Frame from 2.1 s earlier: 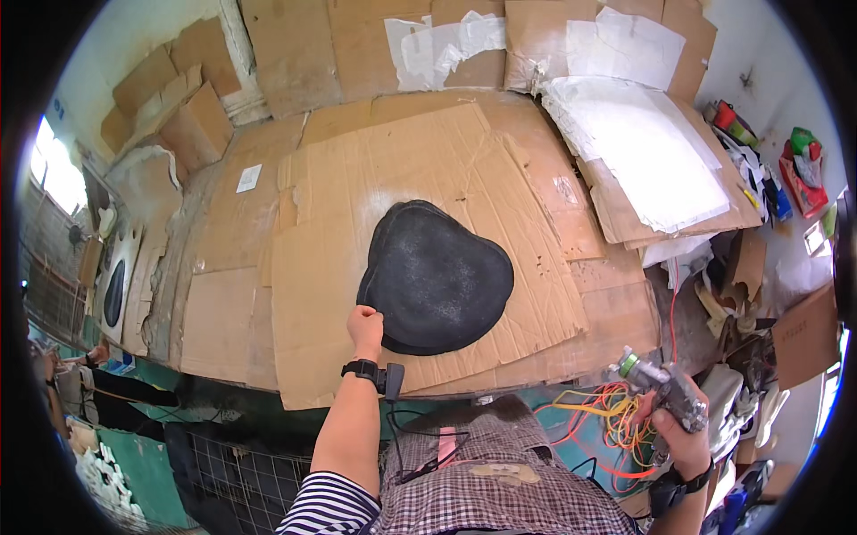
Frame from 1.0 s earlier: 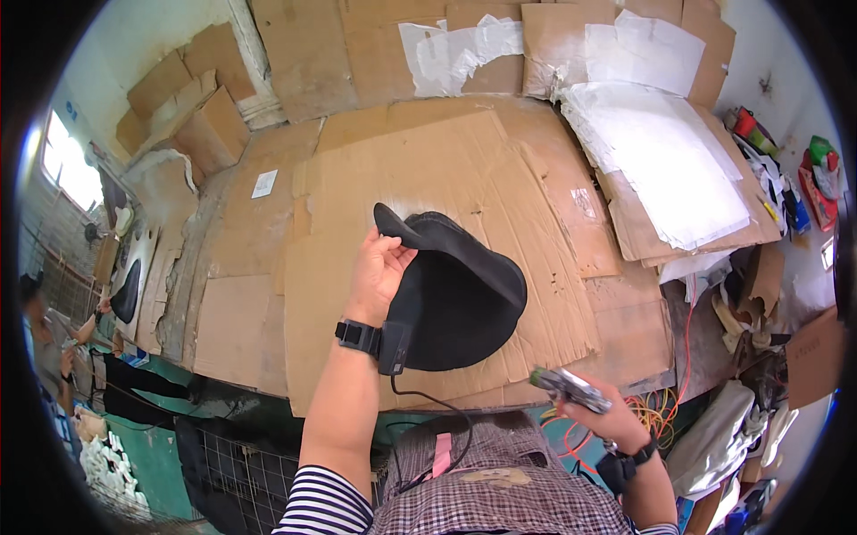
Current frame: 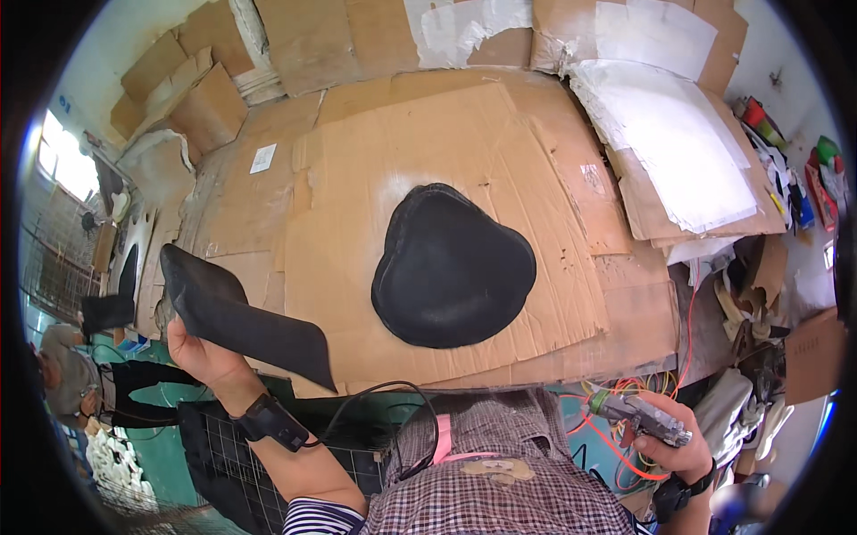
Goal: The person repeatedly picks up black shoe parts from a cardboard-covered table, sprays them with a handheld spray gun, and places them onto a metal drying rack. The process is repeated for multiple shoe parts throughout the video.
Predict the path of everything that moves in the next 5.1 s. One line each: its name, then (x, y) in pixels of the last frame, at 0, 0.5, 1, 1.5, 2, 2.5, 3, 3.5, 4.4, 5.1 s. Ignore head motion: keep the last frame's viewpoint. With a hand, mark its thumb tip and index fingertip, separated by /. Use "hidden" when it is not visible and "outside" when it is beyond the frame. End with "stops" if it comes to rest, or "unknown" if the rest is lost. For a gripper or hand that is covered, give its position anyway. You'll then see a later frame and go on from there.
metal spray gun: (643, 416) (638, 464) (662, 437) (639, 442) (657, 424) (666, 456) (674, 427) (628, 386) (480, 457) (562, 415)
black shoe part: (241, 321) (260, 362) (254, 376) (263, 369) (255, 373) (263, 376) (292, 390) (303, 452) (333, 504) (339, 498)
left hand: (180, 324)/(182, 287) (187, 343)/(188, 322) (190, 353)/(190, 335) (197, 346)/(197, 324) (201, 353)/(202, 330) (209, 351)/(213, 332) (224, 367)/(223, 352) (255, 465)/(231, 442) (372, 518)/(361, 517) (376, 372)/(375, 368)
right hand: (635, 440)/(634, 400) (624, 492)/(630, 449) (646, 457)/(662, 407) (622, 469)/(633, 415) (641, 453)/(653, 404) (653, 477)/(660, 436) (665, 449)/(665, 408) (631, 408)/(619, 362) (512, 455)/(485, 420) (574, 427)/(558, 396)

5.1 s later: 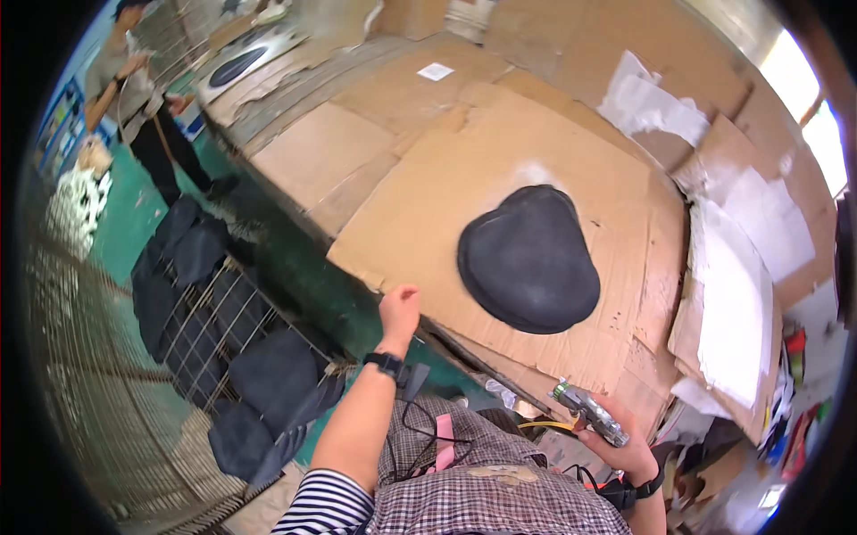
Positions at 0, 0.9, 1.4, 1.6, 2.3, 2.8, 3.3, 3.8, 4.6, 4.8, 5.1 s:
metal spray gun: (591, 412) (654, 433) (596, 315) (581, 297) (603, 304) (650, 402) (644, 388) (572, 343) stops
black shoe part: (530, 261) (566, 253) (576, 235) (576, 230) (471, 81) (405, 155) (367, 156) (317, 210) (275, 305) (255, 302) (246, 280)
left hand: (414, 294)/(415, 290) (528, 202)/(530, 202) (547, 168)/(549, 170) (550, 151)/(554, 154) (428, 14)/(445, 11) (349, 97)/(374, 91) (309, 109)/(336, 99) (244, 194)/(274, 163) (250, 381)/(248, 377) (278, 376)/(278, 375) (287, 337)/(290, 336)
right hand: (580, 436)/(586, 400) (623, 454)/(634, 430) (566, 329)/(568, 313) (553, 309)/(551, 300) (573, 321)/(572, 312) (615, 427)/(628, 401) (616, 408)/(637, 385) (437, 279)/(439, 251) (290, 228)/(276, 221) (249, 237)/(241, 234) (221, 214)/(216, 219)

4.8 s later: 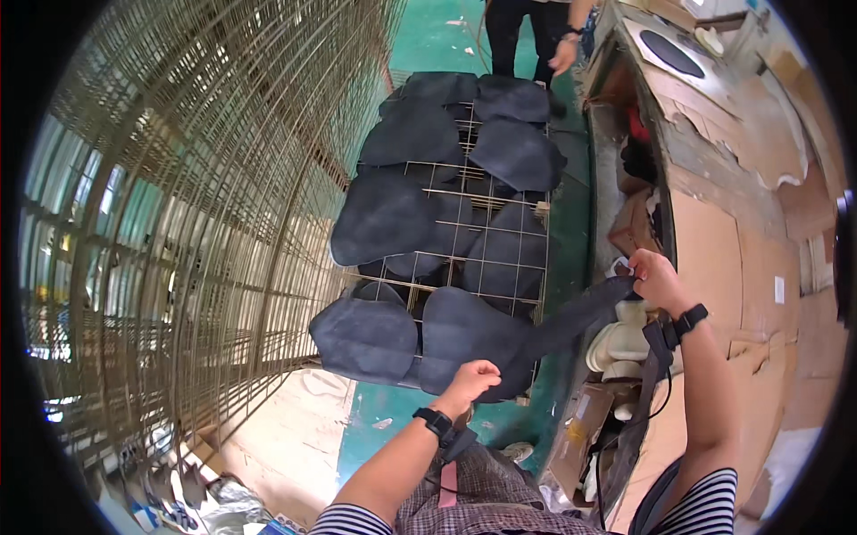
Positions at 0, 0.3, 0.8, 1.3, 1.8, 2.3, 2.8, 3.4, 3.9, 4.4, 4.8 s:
black shoe part: (569, 321) (572, 279) (504, 239) stops
wire grid rack shelf: hidden hidden hidden hidden hidden hidden (491, 261) (500, 236) stops
left hand: (499, 379)/(499, 375) (542, 360)/(542, 358) (506, 308)/(505, 308) (490, 316)/(489, 316) (304, 398)/(295, 398) (312, 386)/(289, 375) (544, 408)/(546, 397) (676, 476)/(678, 473) (627, 523)/(647, 510) (662, 445)/(674, 433) (638, 396)/(645, 384)
right hand: (640, 283)/(635, 268) (631, 215)/(619, 206) (484, 185)/(482, 169) (534, 303)/(534, 296) (546, 404)/(545, 395) (631, 484)/(635, 474) outside/(633, 532) outside outside unknown

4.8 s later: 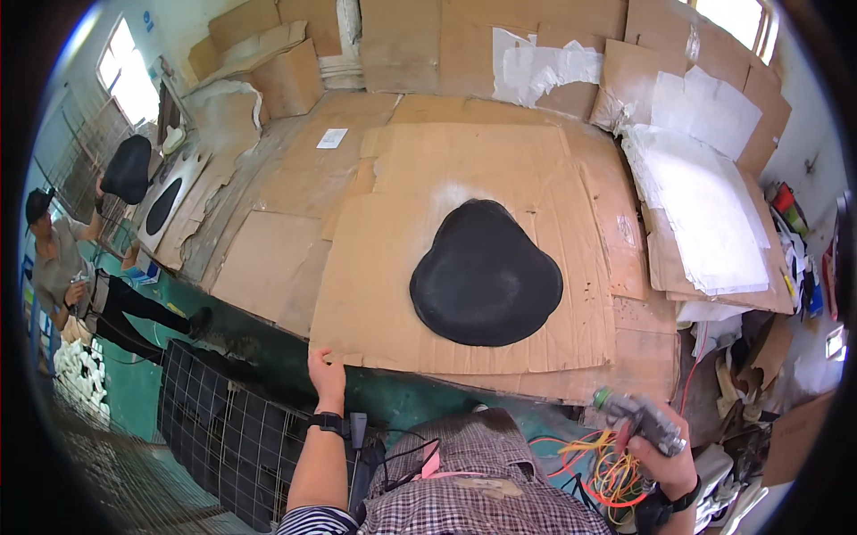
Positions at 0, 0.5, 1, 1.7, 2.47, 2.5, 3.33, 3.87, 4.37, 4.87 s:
metal spray gun: (643, 419) (644, 451) (672, 406) (669, 361) (684, 390) (689, 389) (694, 394) (570, 373) (449, 443) (405, 480)
black shoe part: (485, 276) (485, 276) (485, 276) (483, 276) (484, 275) (485, 275) (485, 273) (398, 366) (303, 496) (313, 519)
left hand: (337, 360)/(328, 353) (346, 356)/(340, 349) (365, 346)/(365, 346) (419, 312)/(414, 302) (422, 301)/(425, 299) (421, 301)/(425, 297) (437, 304)/(431, 291) (369, 396)/(357, 370) (314, 528)/(296, 518) outside
right hand: (631, 441)/(632, 405) (629, 471)/(636, 432) (657, 420)/(668, 384) (657, 383)/(657, 350) (672, 415)/(672, 385) (675, 413)/(676, 385) (685, 411)/(688, 380) (571, 402)/(558, 358) (457, 477)/(437, 437) (419, 508)/(392, 482)

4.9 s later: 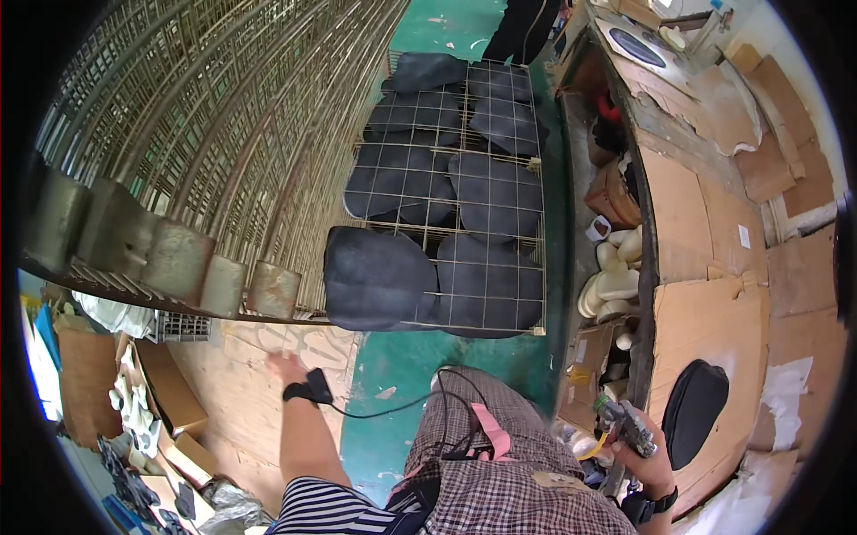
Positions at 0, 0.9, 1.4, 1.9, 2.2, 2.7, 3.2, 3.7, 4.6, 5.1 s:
metal spray gun: (627, 424) (655, 445) (660, 471) outside outside (688, 503) (691, 498) (687, 508) (679, 510) outside
wire grid rack shelf: (449, 185) (449, 185) (449, 185) (449, 185) (473, 169) (459, 167) (465, 170) (473, 170) (489, 181) (501, 197)
left hand: (266, 349)/(269, 348) (170, 290)/(183, 270) (214, 311)/(226, 287) (451, 303)/(444, 304) (511, 279)/(505, 276) (475, 285)/(475, 281) (489, 294)/(486, 289) (519, 302)/(516, 296) (517, 306)/(515, 306) (560, 308)/(559, 302)
right hand: (613, 448)/(621, 414) (640, 462)/(652, 432) (648, 486)/(661, 461) outside/(678, 530) outside/(661, 532) (682, 510)/(687, 498) (686, 504)/(689, 492) (683, 512)/(686, 502) (670, 517)/(675, 507) outside

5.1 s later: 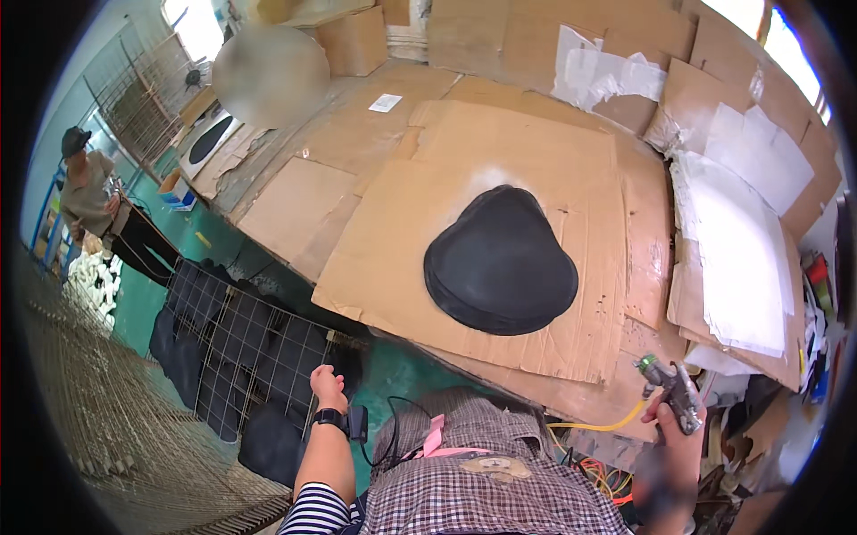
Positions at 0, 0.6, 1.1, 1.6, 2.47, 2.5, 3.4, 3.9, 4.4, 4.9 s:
metal spray gun: (672, 388) (667, 415) (640, 405) (670, 398) (669, 427) (667, 425) (673, 413) (605, 384) (508, 373) (413, 387)
black shoe part: (501, 262) (501, 262) (501, 262) (501, 262) (516, 256) (516, 256) (518, 253) (420, 297) (272, 405) (203, 399)
left hand: (330, 368)/(328, 364) (346, 340)/(343, 335) (376, 296)/(376, 292) (418, 275)/(418, 273) (437, 270)/(437, 270) (438, 270)/(437, 270) (473, 264)/(473, 250) (415, 284)/(413, 254) (265, 403)/(252, 397) (212, 414)/(203, 416)
right hand: (657, 407)/(663, 377) (649, 428)/(660, 399) (619, 422)/(629, 393) (649, 419)/(657, 392) (655, 447)/(661, 415) (657, 441)/(663, 410) (663, 431)/(667, 405) (599, 404)/(596, 382) (508, 395)/(504, 379) (414, 407)/(405, 378)

